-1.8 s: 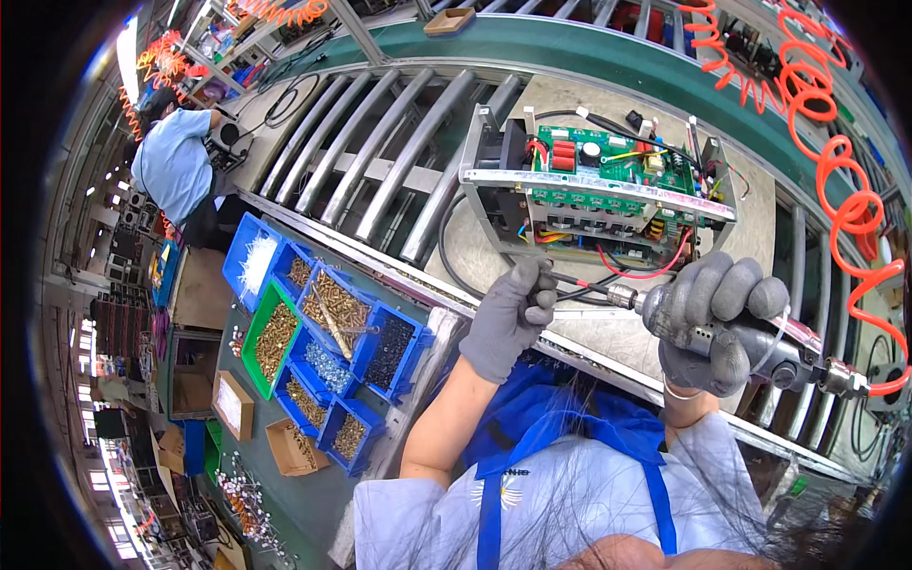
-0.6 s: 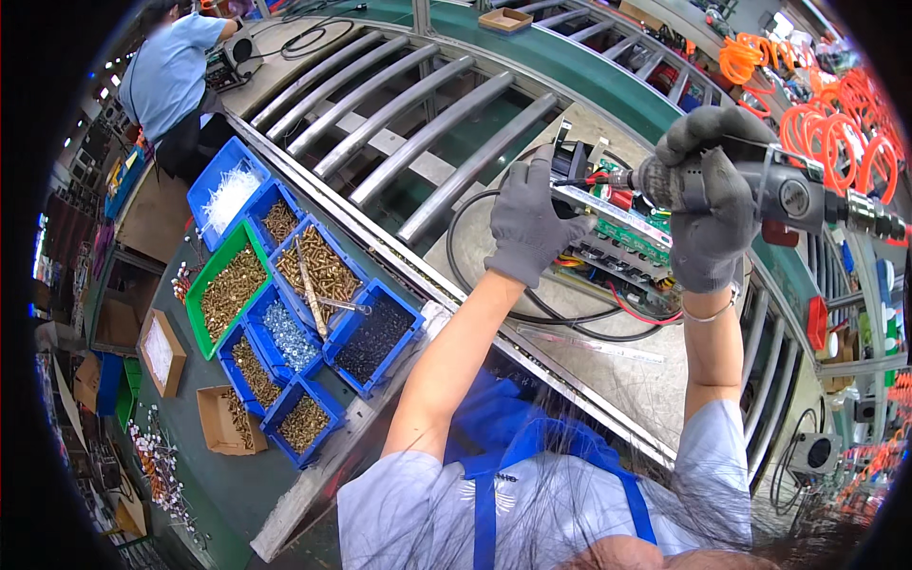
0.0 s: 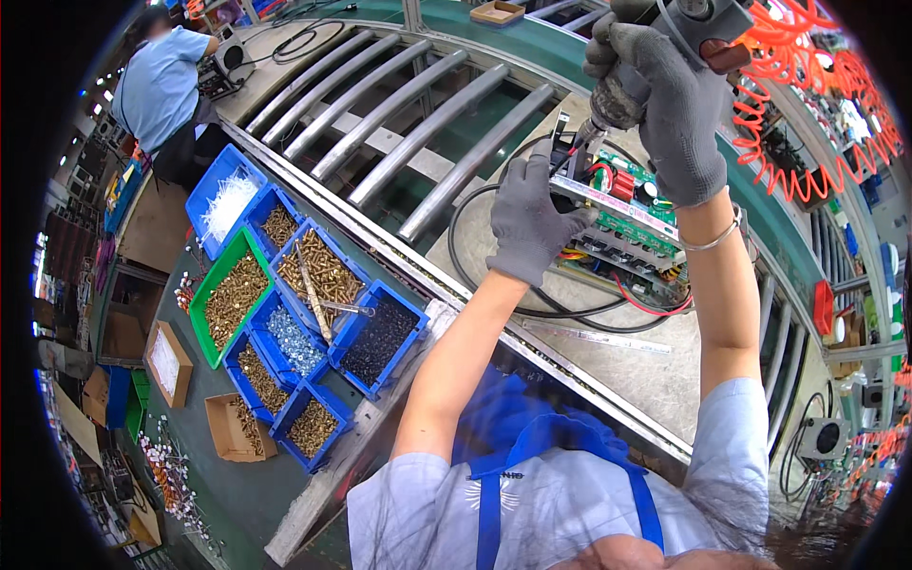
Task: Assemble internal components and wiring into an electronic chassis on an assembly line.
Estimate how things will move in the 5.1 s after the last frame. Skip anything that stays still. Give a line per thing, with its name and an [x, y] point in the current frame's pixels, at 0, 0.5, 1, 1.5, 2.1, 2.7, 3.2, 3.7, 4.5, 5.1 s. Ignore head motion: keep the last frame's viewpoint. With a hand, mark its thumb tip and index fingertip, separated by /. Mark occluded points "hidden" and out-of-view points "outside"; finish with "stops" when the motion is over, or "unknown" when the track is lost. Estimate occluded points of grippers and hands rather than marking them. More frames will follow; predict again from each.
pneumatic screwdriver: [663, 57] [622, 50] [770, 150] [770, 421] [772, 413] [790, 432] [803, 429] [834, 399] [817, 190] [791, 189]
left hand: [586, 216]/[549, 146] [589, 216]/[552, 145] [534, 276]/[543, 259] [638, 306]/[640, 311] [640, 284]/[646, 307] [721, 296]/[710, 315] [723, 245]/[724, 227] [728, 243]/[727, 237] [714, 247]/[721, 244] [717, 258]/[726, 258]
right hand: [626, 35]/[605, 34] [589, 8]/[581, 2] [744, 137]/[722, 91] [776, 438]/[798, 407] [771, 425]/[802, 394] [791, 449]/[819, 433] [814, 452]/[827, 443] [844, 408]/[861, 387] [822, 144]/[822, 133] [772, 156]/[765, 132]

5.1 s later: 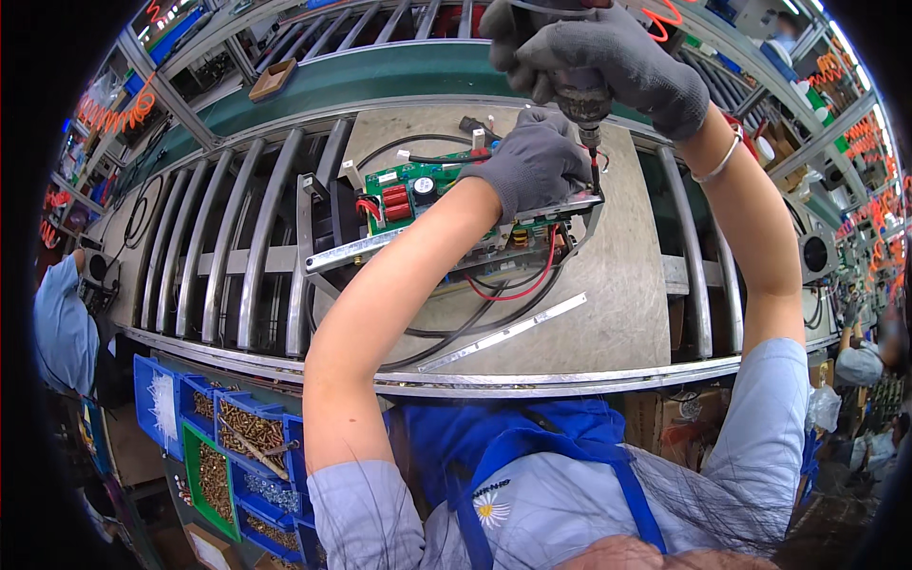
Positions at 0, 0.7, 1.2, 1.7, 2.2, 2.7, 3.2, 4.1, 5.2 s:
pneumatic screwdriver: [577, 64] [684, 87] [671, 92] [683, 70] [743, 341] [526, 414] [494, 403] [610, 376] [629, 359]
left hand: [568, 187]/[580, 179] [593, 216]/[583, 188] [595, 217]/[588, 189] [591, 214]/[584, 183] [598, 259]/[629, 193] [477, 385]/[480, 370] [277, 485]/[271, 479] [222, 435]/[218, 413] [533, 188]/[536, 182]
right hand: [517, 47]/[496, 24] [680, 33]/[675, 24] [663, 38]/[658, 23] [672, 5]/outside [712, 346]/[721, 277] [519, 394]/[491, 393] [531, 400]/[479, 394] [638, 408]/[585, 333] [647, 391]/[607, 326]

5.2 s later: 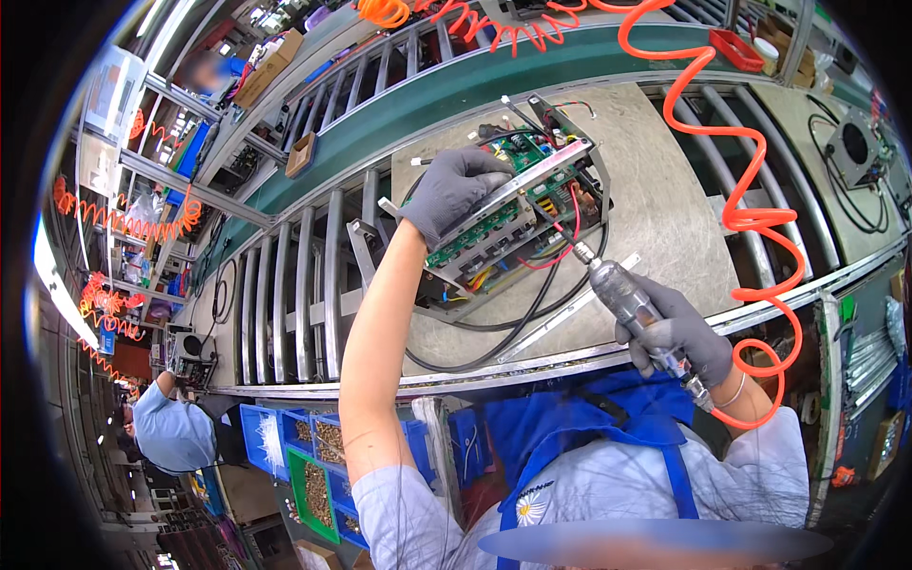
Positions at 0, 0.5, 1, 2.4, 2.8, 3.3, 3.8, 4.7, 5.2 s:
pneumatic screwdriver: [634, 311] [634, 315] [616, 317] [581, 364] [548, 368] [554, 364] [564, 367] [547, 375] [514, 396]
left hand: [501, 178]/[506, 171] [503, 180]/[508, 171] [503, 182]/[510, 173] [413, 157]/[427, 137] [362, 200]/[377, 180] [363, 191]/[382, 174] [417, 228]/[435, 214] [430, 237]/[441, 223] [430, 237]/[444, 220]
right hand: [652, 339]/[613, 283] [648, 353]/[612, 286] [630, 349]/[603, 289] [592, 389]/[562, 331] [548, 397]/[534, 329] [557, 388]/[538, 331] [575, 390]/[548, 340] [537, 402]/[539, 325] [530, 385]/[508, 392]

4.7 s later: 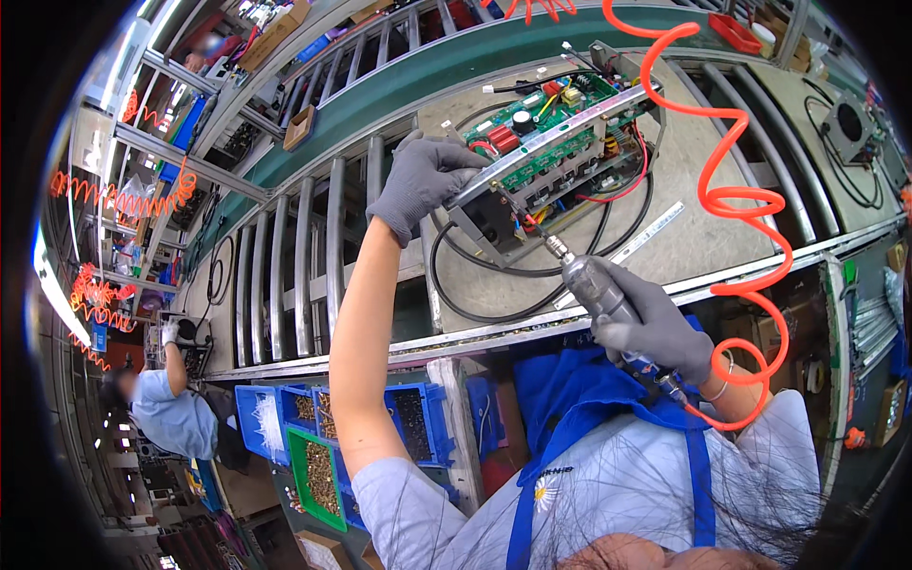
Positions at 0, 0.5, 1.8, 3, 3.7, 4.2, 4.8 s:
pneumatic screwdriver: [610, 306] [588, 323] [704, 324] [812, 268] stops
electronic chassis with green circuit board: [549, 154] [549, 154] [549, 154] [549, 154] [552, 146] [559, 130] [649, 131]
loose silver metal strip: [624, 254] [624, 254] [624, 254] [624, 254] [624, 254] [624, 254] [659, 242]
left hand: [470, 179]/[481, 165] [471, 178]/[484, 162] [460, 173]/[464, 163] [577, 257]/[559, 232] [490, 170]/[415, 182] [456, 61]/[442, 50] [604, 257]/[594, 251]
right hand: [603, 335]/[591, 261] [607, 307]/[574, 324] [732, 292]/[684, 305] [802, 292]/[791, 284] [606, 40]/[588, 60] [670, 111]/[656, 100] [721, 173]/[706, 159]

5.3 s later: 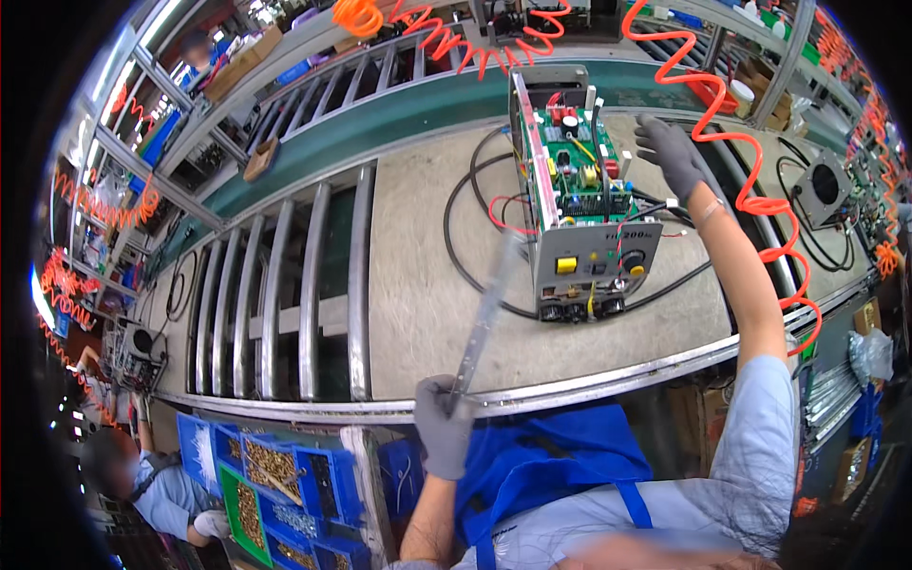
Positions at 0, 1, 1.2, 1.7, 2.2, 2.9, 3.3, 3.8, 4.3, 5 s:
electronic chassis with green circuit board: [581, 192] [494, 200] [480, 215] [437, 236] stops
loose silver metal strip: [482, 325] [375, 170] [323, 216] [260, 277] [456, 399] [470, 362] stops
twisted red and black wire: hidden [524, 307] [524, 307] [524, 307] [524, 307] [535, 333] [484, 366] [452, 366] [448, 347] [519, 233]
black sleeved cable: [658, 202] [658, 202] [658, 202] [658, 202] [555, 299] [573, 269] [550, 305] [562, 340] stops
left hand: [474, 391]/[457, 380] [402, 264]/[385, 233] [365, 284]/[338, 263] [355, 325]/[313, 304] [416, 436]/[401, 419] [499, 286]/[513, 285] [563, 369]/[583, 377] [494, 365]/[502, 356] [473, 338]/[477, 327] [445, 343]/[423, 327]
right hand: [645, 117]/[634, 120] [587, 112]/[599, 119] [594, 138]/[607, 143] [562, 187]/[576, 190] [544, 319]/[544, 292] [571, 285]/[558, 269] [544, 317]/[514, 293] [519, 355]/[501, 333] [503, 331]/[500, 324] [507, 173]/[513, 172]

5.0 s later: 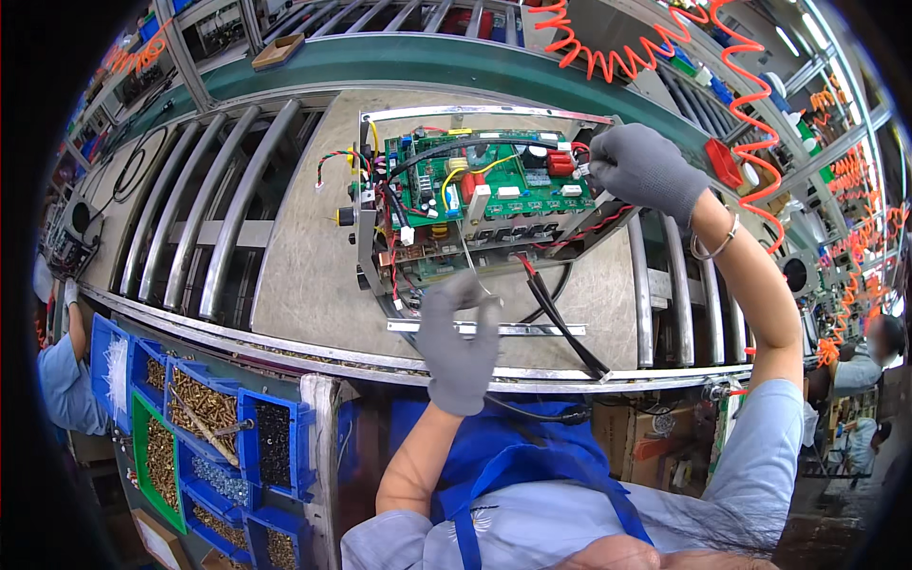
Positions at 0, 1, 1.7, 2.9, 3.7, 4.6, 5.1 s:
twisted red and black wire: [606, 221] [604, 234] [629, 225] stops
left hand: [493, 303]/[476, 279] [398, 268]/[340, 256] [403, 264]/[412, 270] [375, 234]/[371, 226] [393, 161]/[395, 150] [389, 154]/[382, 142] [421, 128]/[418, 116]
right hand: [602, 164]/[602, 165] [593, 168]/[600, 169] [597, 287]/[608, 245] [427, 227]/[426, 201] [433, 219]/[431, 201] [442, 158]/[446, 136] [559, 325]/[549, 321]

